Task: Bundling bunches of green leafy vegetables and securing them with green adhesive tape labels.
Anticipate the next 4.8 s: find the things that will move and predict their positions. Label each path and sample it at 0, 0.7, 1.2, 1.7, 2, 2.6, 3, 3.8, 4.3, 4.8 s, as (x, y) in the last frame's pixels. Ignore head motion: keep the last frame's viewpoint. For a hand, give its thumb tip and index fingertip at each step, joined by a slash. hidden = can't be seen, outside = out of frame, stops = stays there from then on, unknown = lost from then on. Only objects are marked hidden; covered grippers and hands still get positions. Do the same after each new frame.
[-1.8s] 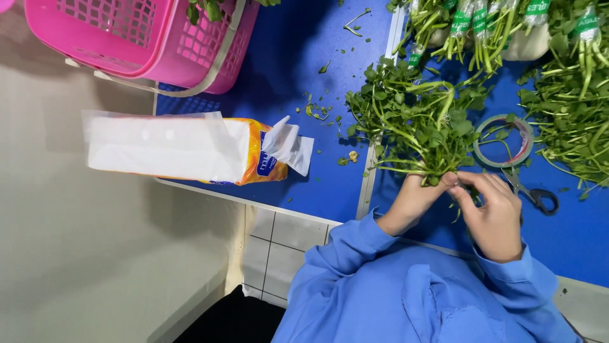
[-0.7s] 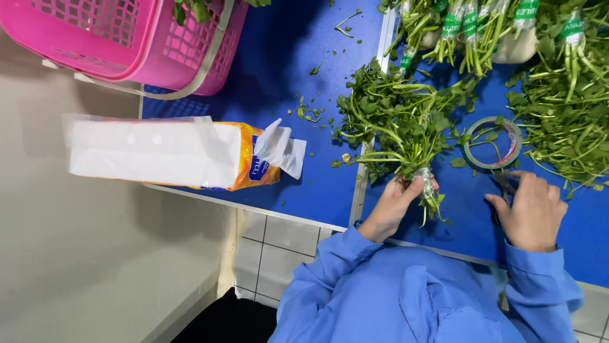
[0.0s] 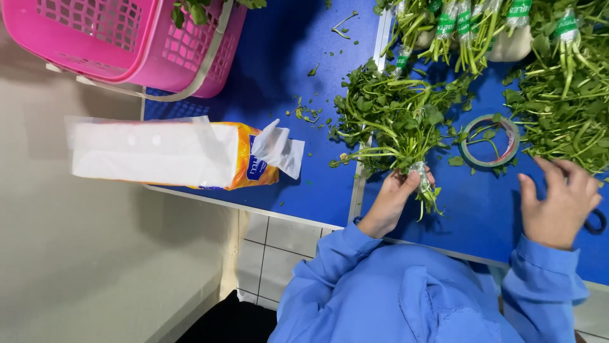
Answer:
green printed tape roll: (489, 141) (517, 138) (491, 153) (508, 171) (506, 169) (484, 158) (490, 166) (492, 151) (497, 142) (486, 154)
left hand: (417, 173)/(427, 179) (412, 174)/(424, 176) (414, 171)/(428, 171) (412, 172)/(427, 172) (413, 175)/(429, 175) (412, 171)/(428, 171) (418, 168)/(432, 167) (418, 168)/(434, 171) (416, 169)/(431, 174) (419, 172)/(435, 177)
right hand: (520, 177)/(538, 159) (543, 156)/(537, 154) (516, 164)/(513, 159) (545, 154)/(513, 166) (557, 159)/(507, 160) (515, 165)/(505, 164) (514, 161)/(486, 144) (514, 146)/(486, 143) (496, 145)/(486, 134) (529, 149)/(500, 144)

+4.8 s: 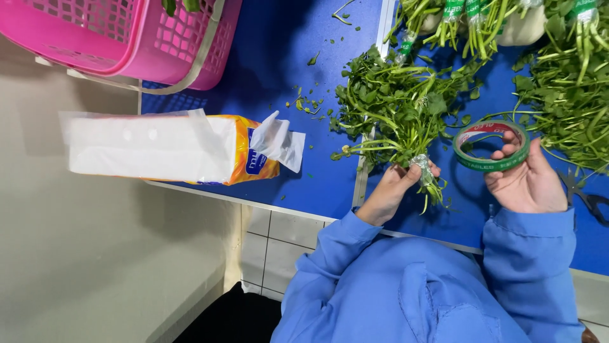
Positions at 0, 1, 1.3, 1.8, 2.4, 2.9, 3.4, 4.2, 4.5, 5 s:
bunch of leafy greens: (407, 122) (408, 121) (407, 121) (408, 123) (423, 131) (419, 127) (425, 135) (422, 131) (419, 129) (415, 122)
green printed tape roll: (491, 146) (491, 141) (490, 149) (484, 145) (464, 159) (450, 163) (451, 170) (448, 169) (444, 167) (444, 156)
left hand: (419, 166)/(436, 171) (420, 167)/(438, 172) (418, 167)/(437, 171) (418, 168)/(436, 170) (432, 179)/(447, 173) (427, 176)/(443, 176) (429, 185)/(441, 172) (425, 183)/(437, 174) (422, 181)/(433, 172) (416, 174)/(427, 174)
right hand: (537, 139)/(506, 134) (492, 158)/(491, 138) (506, 159)/(497, 146) (483, 166)/(489, 137) (470, 163)/(481, 158) (457, 168)/(461, 154) (463, 167)/(468, 155) (473, 153)/(474, 159) (461, 160)/(463, 151) (462, 157)/(469, 165)

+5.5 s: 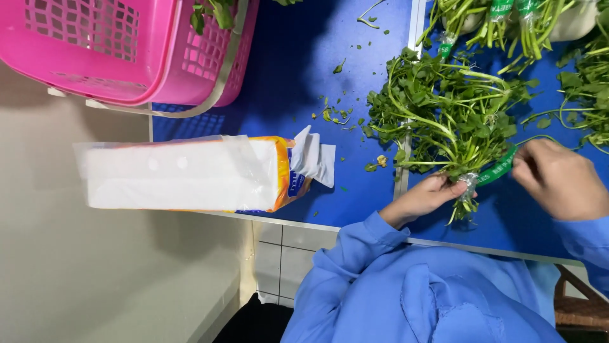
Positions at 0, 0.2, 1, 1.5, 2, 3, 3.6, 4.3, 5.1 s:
bunch of leafy greens: (460, 131) (465, 129) (477, 132) (478, 134) (474, 131) (473, 126) (473, 126) (477, 127) (483, 122)
green printed tape roll: (495, 167) (497, 166) (511, 174) (519, 168) (516, 165) (519, 161) (519, 162) (535, 155) (545, 150)
left hand: (466, 185)/(476, 180) (467, 184)/(477, 180) (487, 188)/(494, 186) (487, 189)/(492, 184) (481, 186)/(490, 182) (482, 180)/(490, 175) (486, 180)/(494, 173) (493, 181)/(508, 173) (515, 175)/(516, 158)
right hand: (518, 165)/(522, 165) (519, 163)/(520, 162) (535, 163)/(547, 169) (556, 148)/(567, 149) (539, 160)/(524, 138) (542, 161)/(549, 145) (544, 150)/(566, 148) (562, 151)/(570, 156) (544, 156)/(549, 161)

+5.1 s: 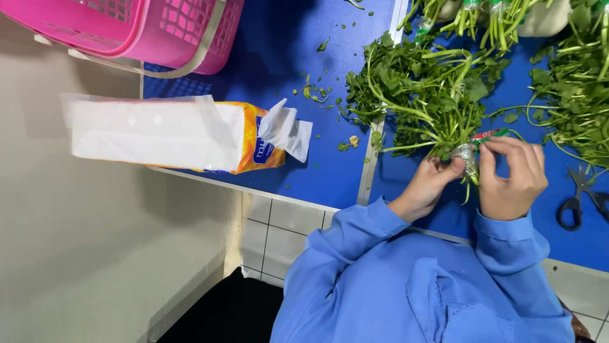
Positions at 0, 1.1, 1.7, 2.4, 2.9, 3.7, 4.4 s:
green printed tape roll: (489, 138) (494, 124) (486, 122) (495, 117) (499, 115) (503, 128) (496, 162)
left hand: (462, 161)/(469, 146) (468, 152)/(464, 141) (467, 149)/(467, 141) (466, 144)/(462, 136) (467, 143)/(466, 137) (461, 151)/(472, 137) (439, 158)/(459, 147)
right hand: (485, 142)/(488, 147) (483, 146)/(484, 148) (490, 139)/(491, 144) (483, 142)/(485, 144) (473, 155)/(474, 146) (520, 150)/(562, 126) (520, 164)/(514, 152)

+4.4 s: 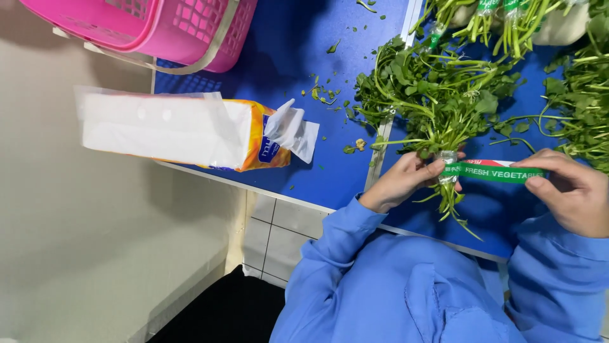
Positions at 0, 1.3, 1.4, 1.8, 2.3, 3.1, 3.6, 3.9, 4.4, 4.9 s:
bunch of leafy greens: (443, 117) (447, 117) (451, 114) (450, 108) (443, 104) (445, 106) (448, 107) (456, 104) stops
green printed tape roll: (501, 171) (478, 164) (480, 162) (481, 147) (509, 120) (468, 157) (476, 167) (497, 168) (497, 165) (505, 173)
left hand: (442, 165)/(463, 154) (439, 166)/(456, 155) (444, 165)/(459, 157) (456, 153)/(469, 142) (468, 137)/(486, 122) (471, 139)/(479, 124) (476, 132)/(487, 117) (479, 132)/(485, 122) (487, 134)/(479, 124) (495, 133)/(498, 115)
right hand: (524, 175)/(519, 162) (472, 171)/(457, 165) (472, 170)/(462, 164) (485, 155)/(499, 138) (480, 171)/(502, 152) (463, 169)/(474, 159) (470, 183)/(463, 180) (499, 181)/(483, 175) (497, 173)/(480, 171) (510, 186)/(497, 171)

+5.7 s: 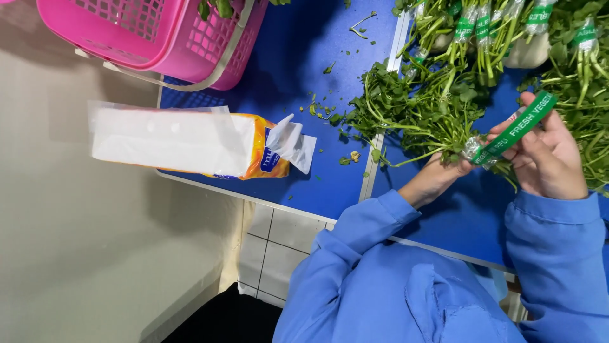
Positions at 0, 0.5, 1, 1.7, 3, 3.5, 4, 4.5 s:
bunch of leafy greens: (438, 121) (440, 117) (433, 116) (423, 114) (422, 117) (427, 116) (422, 118) (418, 120)
green printed tape roll: (522, 124) (528, 125) (529, 125) (498, 140) (463, 149) (467, 149) (463, 147) (460, 153)
black-handled scissors: (568, 209) (568, 209) (568, 209) (568, 209) hidden hidden (573, 226) (451, 201)
left hand: (470, 160)/(483, 143) (475, 159)/(468, 148) (450, 149)/(458, 143) (430, 156)/(423, 149) (429, 163)/(417, 156) (432, 162)/(419, 157) (428, 163)/(417, 158) (423, 166)/(412, 161)
right hand: (522, 135)/(524, 96) (541, 134)/(539, 93) (507, 140)/(548, 101) (480, 158)/(523, 121) (516, 180)/(522, 173) unknown

